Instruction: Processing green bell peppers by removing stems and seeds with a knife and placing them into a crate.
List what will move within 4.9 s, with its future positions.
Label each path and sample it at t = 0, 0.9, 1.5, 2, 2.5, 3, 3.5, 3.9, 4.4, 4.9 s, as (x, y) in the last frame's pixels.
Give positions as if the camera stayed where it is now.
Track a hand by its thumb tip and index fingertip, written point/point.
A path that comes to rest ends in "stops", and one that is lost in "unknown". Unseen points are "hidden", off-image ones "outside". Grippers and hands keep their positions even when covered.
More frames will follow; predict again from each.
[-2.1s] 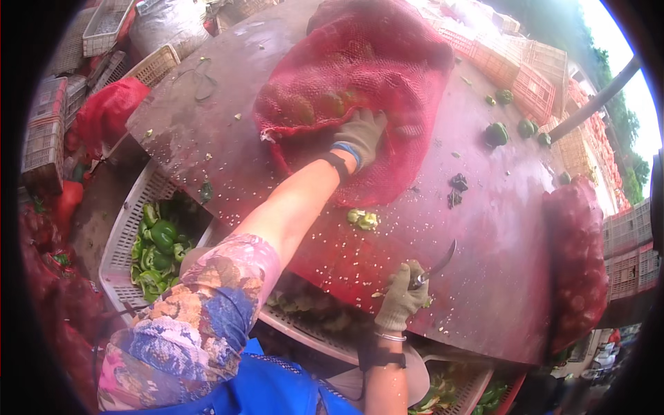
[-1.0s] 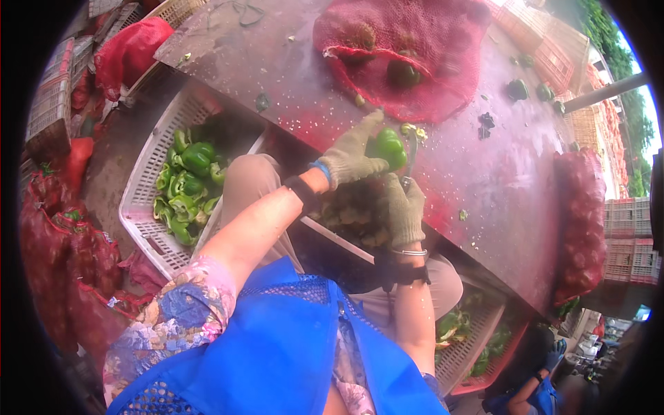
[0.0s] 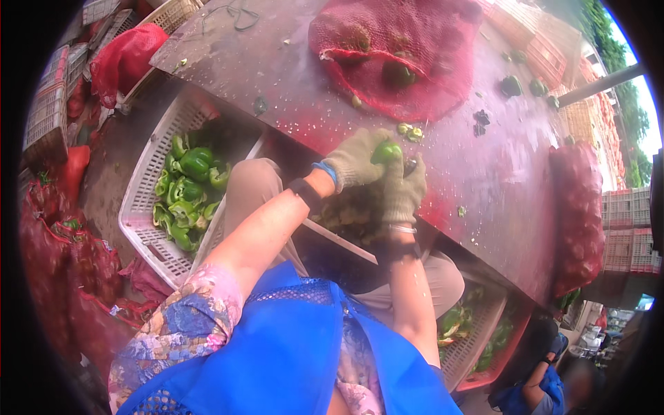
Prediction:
curved knife: (409, 166) (407, 109) (406, 164) (406, 178) (443, 174) (445, 172) (425, 158) (415, 163) (386, 204) (433, 143)
red mesh sack of peppers: (396, 54) (396, 54) (396, 54) (396, 54) (403, 26) (408, 33) (392, 43) stops
green bell pepper: (386, 155) (356, 159) (363, 180) (228, 132) hidden hidden hidden hidden hidden hidden
green bell pepper: (397, 74) (397, 74) (397, 74) (397, 74) (403, 68) (401, 84) (388, 167) (385, 156) (393, 156) (394, 144)
left hand: (384, 166)/(385, 136) (371, 174)/(369, 142) (364, 165)/(368, 160) (233, 136)/(239, 122) (390, 97)/(383, 67) (391, 96)/(388, 69) (376, 150)/(378, 137) (374, 137)/(372, 125) (383, 145)/(377, 127) (387, 158)/(380, 137)
right hand: (394, 154)/(417, 155) (380, 133)/(383, 128) (378, 176)/(365, 177) (375, 198)/(383, 187) (418, 185)/(422, 185) (419, 184)/(420, 181) (397, 167)/(404, 156) (392, 178)/(397, 180) (375, 217)/(382, 221) (401, 137)/(430, 144)

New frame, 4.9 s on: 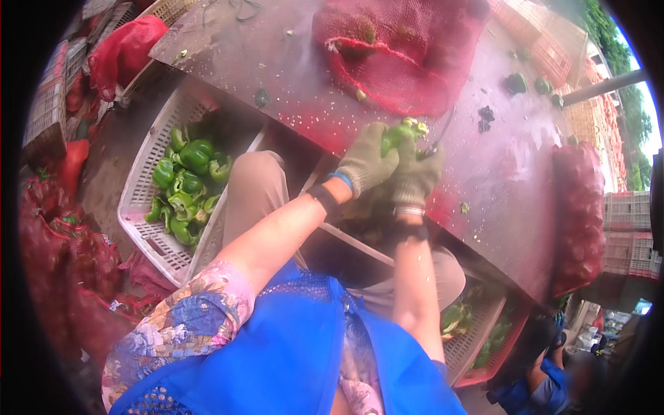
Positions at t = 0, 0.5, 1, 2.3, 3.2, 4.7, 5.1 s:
curved knife: (438, 141) (435, 154) (392, 106) (417, 159) (452, 172) (454, 186) (433, 171)
red mesh sack of peppers: (399, 50) (399, 50) (399, 50) (399, 50) (418, 28) (414, 32) (399, 35)
green bell pepper: (399, 141) (376, 154) (342, 150) hidden hidden hidden hidden
green bell pepper: hidden hidden hidden hidden hidden (413, 70) (386, 93)
left hand: (392, 155)/(385, 134) (373, 140)/(375, 130) (344, 132)/(360, 120) (270, 126)/(267, 96) (354, 66)/(356, 46) (390, 71)/(398, 65) (373, 105)/(392, 73)
right hand: (407, 134)/(435, 142) (417, 149)/(433, 151) (359, 131)/(371, 126) (390, 180)/(398, 176) (424, 182)/(423, 178) (422, 193)/(422, 186) (408, 182)/(409, 182)

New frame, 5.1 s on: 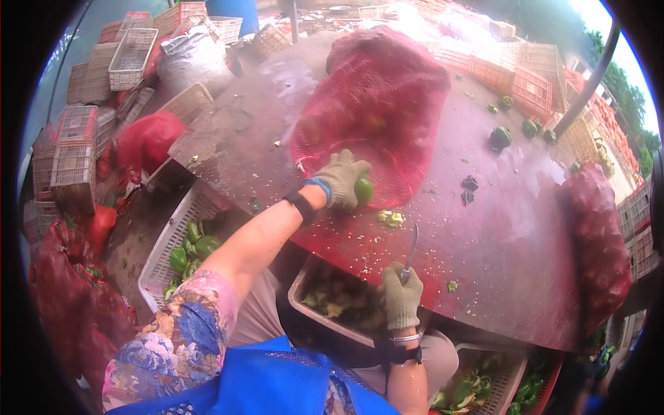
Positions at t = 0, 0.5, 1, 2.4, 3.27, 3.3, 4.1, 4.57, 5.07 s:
curved knife: (411, 255) (397, 242) (368, 237) (394, 218) (372, 249) (370, 247) (395, 230) (392, 227) (389, 246)
green bell pepper: (360, 190) (345, 220) (349, 219) (354, 225) (337, 227) (336, 227) (363, 235) (356, 236) (352, 249)
left hand: (349, 203)/(364, 169) (355, 238)/(342, 202) (350, 234)/(339, 202) (344, 229)/(326, 211) (339, 237)/(335, 201) (337, 236)/(335, 202) (359, 245)/(352, 218) (357, 249)/(346, 218) (349, 264)/(363, 232)
right hand: (387, 270)/(389, 270) (374, 261)/(377, 263) (356, 257)/(361, 259) (381, 220)/(387, 220) (367, 268)/(374, 271) (366, 269)/(373, 272) (369, 238)/(376, 237) (373, 225)/(375, 232) (349, 271)/(363, 258)

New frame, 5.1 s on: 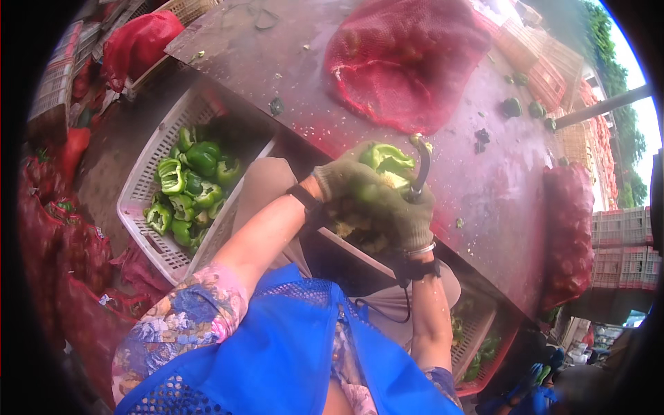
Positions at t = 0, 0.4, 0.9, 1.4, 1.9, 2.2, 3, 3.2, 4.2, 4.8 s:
curved knife: (421, 174) (420, 159) (404, 155) (451, 177) (459, 183) (447, 180) (446, 179) (442, 170) (422, 179) (450, 145)
red mesh sack of peppers: (406, 62) (406, 62) (406, 62) (406, 62) (406, 62) (408, 52) (413, 56) (418, 52) (405, 59) (405, 59)
green bell pepper: (384, 170) (374, 155) (369, 169) (331, 125) hidden hidden hidden hidden hidden hidden
green bell pepper: hidden hidden hidden hidden hidden hidden (359, 70) (389, 107) (391, 157) (415, 161)
left hand: (382, 185)/(395, 155) (373, 162)/(371, 129) (377, 176)/(385, 153) (344, 146)/(354, 110) (334, 107)/(336, 94) (367, 73)/(369, 53) (359, 76)/(353, 52) (379, 117)/(392, 78) (388, 162)/(380, 137) (410, 182)/(413, 169)
right hand: (378, 192)/(391, 181) (395, 147)/(396, 151) (369, 171)/(377, 167) (412, 178)/(412, 180) (436, 184)/(440, 185) (430, 189)/(434, 188) (428, 187)/(433, 189) (423, 179)/(427, 180) (403, 179)/(404, 180) (421, 148)/(434, 155)

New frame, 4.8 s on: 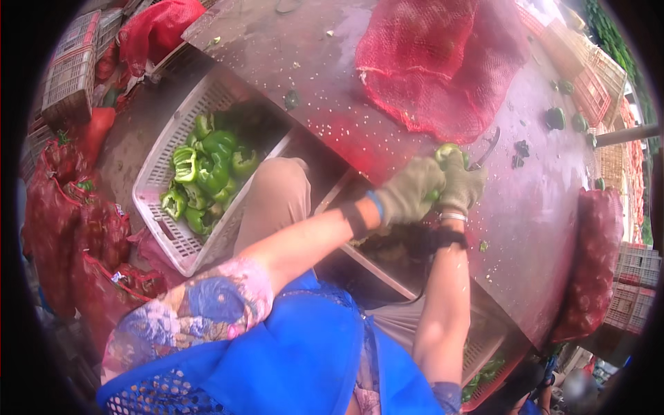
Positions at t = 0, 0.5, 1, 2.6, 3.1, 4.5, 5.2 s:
curved knife: (483, 155) (490, 186) hidden (256, 153) (455, 197) (464, 202) (439, 196)
green bell pepper: (443, 169) (439, 175) (221, 140) hidden hidden hidden hidden
green bell pepper: hidden hidden hidden hidden hidden (414, 124) (426, 169)
left hand: (435, 193)/(439, 178) (423, 181)/(431, 161) (224, 146)/(217, 130) (180, 194)/(177, 192) (315, 107)/(322, 98) (401, 130)/(413, 93) (424, 138)/(419, 142)
right hand: (452, 154)/(466, 163) (476, 163)/(466, 159) (451, 154)/(449, 159) (227, 190)/(234, 193) (420, 216)/(432, 206) (432, 211)/(439, 203) (420, 209)/(429, 202)

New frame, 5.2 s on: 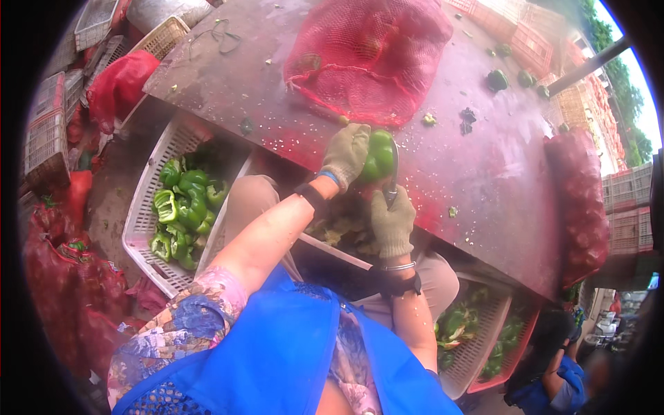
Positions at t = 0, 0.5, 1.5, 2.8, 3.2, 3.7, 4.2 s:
curved knife: (393, 176) (408, 182) (439, 195) (409, 194) (404, 195) (404, 195) (393, 222)
green bell pepper: (376, 156) (372, 156) (335, 127) (331, 125) (331, 125) (337, 127) (343, 145)
left hand: (365, 128)/(364, 134) (367, 138)/(370, 135) (337, 100)/(335, 106) (334, 103)/(335, 107) (333, 108)/(334, 110) (336, 108)/(337, 111) (347, 145)/(349, 126)
right hand: (378, 192)/(386, 185) (382, 189)/(385, 190) (424, 217)/(432, 213) (398, 221)/(405, 220) (392, 220)/(398, 219) (391, 219)/(399, 217) (389, 225)/(394, 223)

